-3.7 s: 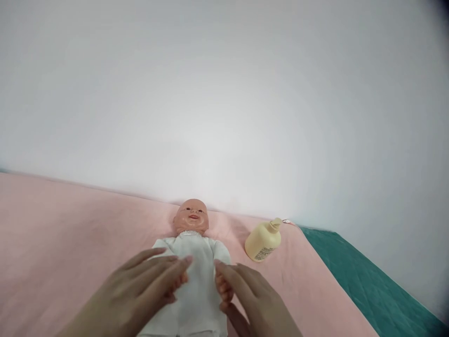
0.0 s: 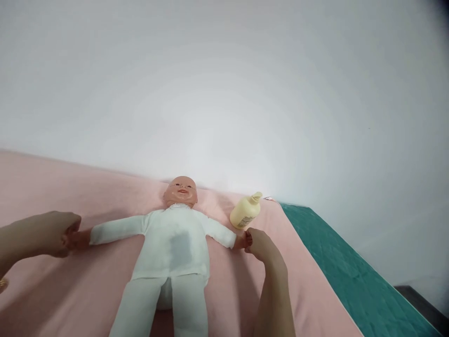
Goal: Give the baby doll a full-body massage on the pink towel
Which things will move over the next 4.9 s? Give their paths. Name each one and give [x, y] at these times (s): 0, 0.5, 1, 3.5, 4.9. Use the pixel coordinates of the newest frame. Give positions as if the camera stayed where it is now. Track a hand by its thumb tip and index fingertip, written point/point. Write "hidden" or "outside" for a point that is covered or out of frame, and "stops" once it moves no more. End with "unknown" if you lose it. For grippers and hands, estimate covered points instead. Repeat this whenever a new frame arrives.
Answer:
right hand: [249, 251]/[247, 248] [249, 246]/[245, 240] [217, 237]/[212, 219] [223, 250]/[214, 249] [237, 233]/[240, 227]

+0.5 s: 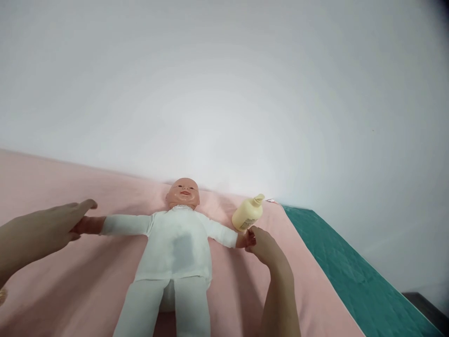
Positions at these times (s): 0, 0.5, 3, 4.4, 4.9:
right hand: [252, 249]/[248, 243] [220, 239]/[215, 221] [226, 252]/[216, 252] [240, 236]/[242, 229] [230, 232]/[232, 223]

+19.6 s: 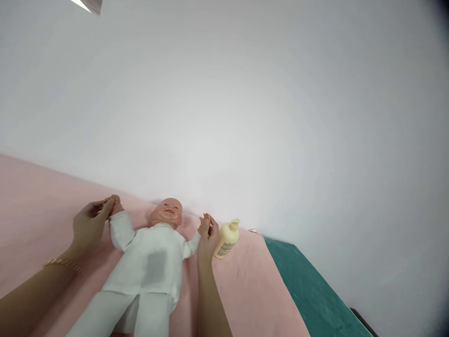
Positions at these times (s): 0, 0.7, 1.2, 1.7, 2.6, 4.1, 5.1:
baby doll in white clothes: [148, 270] [148, 270] [150, 266] [147, 270] [147, 274] [143, 276] [143, 278]
right hand: [208, 220]/[207, 216] [189, 295]/[206, 270] [192, 289]/[204, 271] [216, 249]/[217, 240] [204, 221]/[196, 225] [220, 283]/[214, 284] [213, 287]/[210, 283]

